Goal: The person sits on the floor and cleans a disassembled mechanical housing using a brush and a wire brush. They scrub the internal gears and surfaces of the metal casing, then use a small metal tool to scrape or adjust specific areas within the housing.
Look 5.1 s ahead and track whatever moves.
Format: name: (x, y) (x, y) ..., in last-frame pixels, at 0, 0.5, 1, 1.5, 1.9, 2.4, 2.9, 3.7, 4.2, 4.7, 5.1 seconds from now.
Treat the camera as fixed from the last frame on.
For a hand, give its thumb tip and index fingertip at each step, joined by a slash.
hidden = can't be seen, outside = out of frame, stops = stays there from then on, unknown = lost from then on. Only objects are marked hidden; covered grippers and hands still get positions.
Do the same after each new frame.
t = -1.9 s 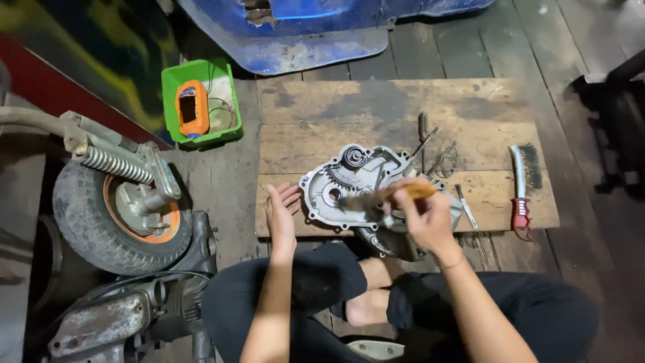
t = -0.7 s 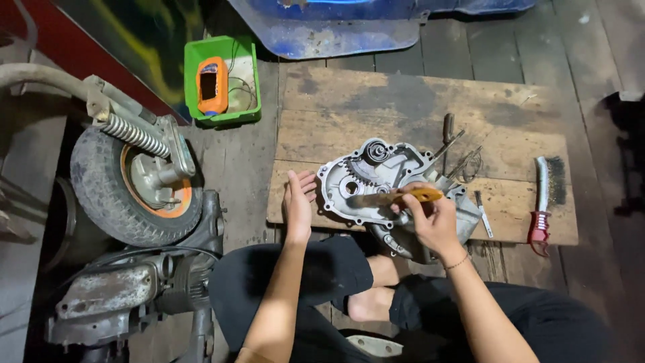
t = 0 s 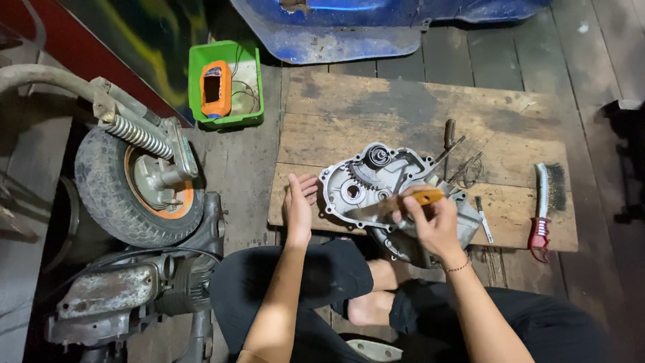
yellow-handled paintbrush: (395, 205) (380, 214) (371, 215) (380, 223) (375, 231) (368, 231) (378, 197) (380, 199) (378, 212) (395, 207) (387, 214)
right hand: (406, 196)/(403, 197) (378, 228)/(372, 216) (367, 227)/(365, 219) (377, 234)/(377, 224) (374, 245)/(374, 235) (364, 243)/(362, 236) (376, 206)/(373, 201) (376, 206)/(375, 199) (381, 220)/(378, 218) (400, 213)/(395, 210) (389, 218)/(387, 213)

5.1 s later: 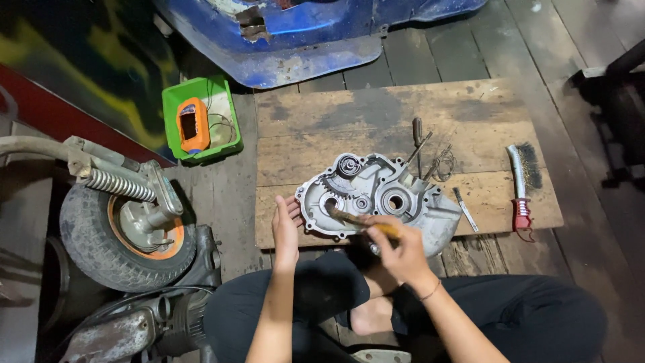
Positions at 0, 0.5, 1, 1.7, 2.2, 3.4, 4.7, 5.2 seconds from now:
yellow-handled paintbrush: (364, 222) (477, 229) (487, 233) (481, 233) (483, 235) (448, 204) (432, 204) (436, 170)
left hand: (277, 197)/(295, 197) (355, 181)/(337, 153) (355, 175)/(342, 158) (348, 171)/(342, 157) (356, 170)/(343, 160) (298, 192)/(290, 181) stops
right hand: (367, 226)/(363, 221) (507, 228)/(495, 226) (520, 234)/(509, 231) (509, 234)/(498, 229) (512, 235)/(502, 230) (457, 196)/(452, 198) (432, 199)/(428, 207) (445, 159)/(437, 163)

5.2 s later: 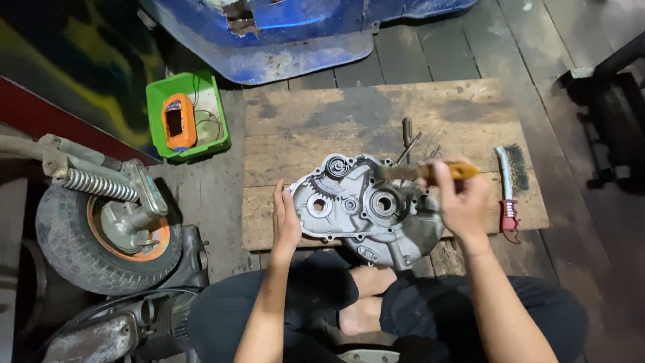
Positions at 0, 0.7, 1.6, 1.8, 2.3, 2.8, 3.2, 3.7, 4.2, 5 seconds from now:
yellow-handled paintbrush: (425, 172) (393, 164) (369, 225) (359, 211) (398, 221) (469, 197) (476, 188) (483, 183) (467, 191) (483, 189)
red-handled wire brush: (507, 190) (507, 190) (507, 190) (507, 190) (507, 190) (507, 190) (507, 190) (507, 190) (507, 190) (490, 183)
right hand: (434, 161)/(426, 165) (384, 166)/(382, 164) (364, 221)/(361, 219) (356, 211)/(351, 208) (398, 222)/(396, 217) (463, 218)/(466, 207) (483, 195)/(493, 195) (493, 194)/(506, 191) (483, 203)/(487, 197) (497, 203)/(493, 207)

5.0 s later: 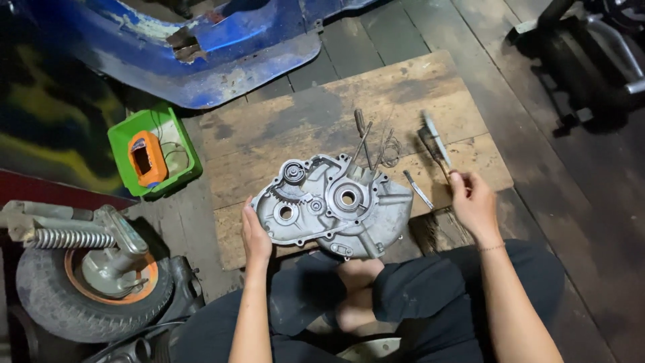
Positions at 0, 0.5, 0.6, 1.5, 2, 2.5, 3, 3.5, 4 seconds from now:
red-handled wire brush: (444, 156) (369, 157) (375, 160) (371, 184) (377, 167) (372, 178) (375, 170) (380, 170) (375, 176)
right hand: (454, 174)/(453, 179) (376, 171)/(380, 180) (381, 176)/(382, 184) (382, 200)/(386, 209) (384, 183)/(391, 193) (385, 199)/(392, 207) (383, 188)/(391, 196) (394, 190)/(398, 200) (386, 193)/(392, 202)

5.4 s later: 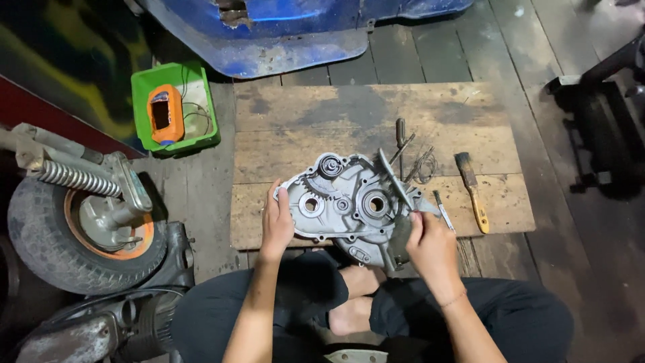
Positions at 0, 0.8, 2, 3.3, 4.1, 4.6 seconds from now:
red-handled wire brush: (403, 195) (405, 199) (404, 191) (402, 183) (400, 175) (404, 183)
right hand: (414, 215)/(414, 222) (416, 217)/(418, 226) (414, 209)/(414, 218) (412, 203)/(415, 206) (411, 193)/(409, 196) (416, 204)/(415, 206)

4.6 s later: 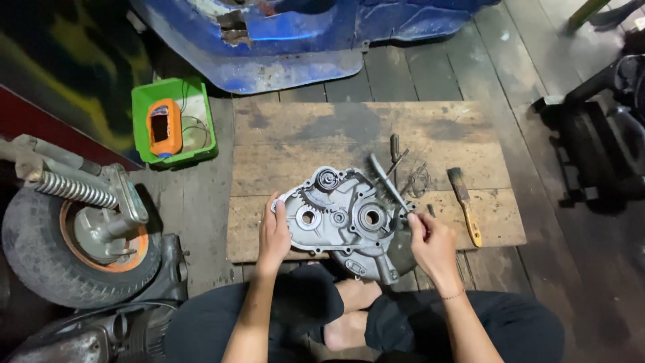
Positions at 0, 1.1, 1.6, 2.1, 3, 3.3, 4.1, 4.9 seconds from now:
red-handled wire brush: (398, 197) (392, 196) (397, 198) (393, 203) (393, 201) (396, 198) (405, 198) (386, 183)
right hand: (410, 217)/(409, 220) (400, 216)/(403, 220) (408, 219)/(410, 223) (404, 222)/(407, 225) (402, 219)/(407, 225) (403, 215)/(406, 218) (417, 216)/(417, 221) (402, 204)/(400, 206)

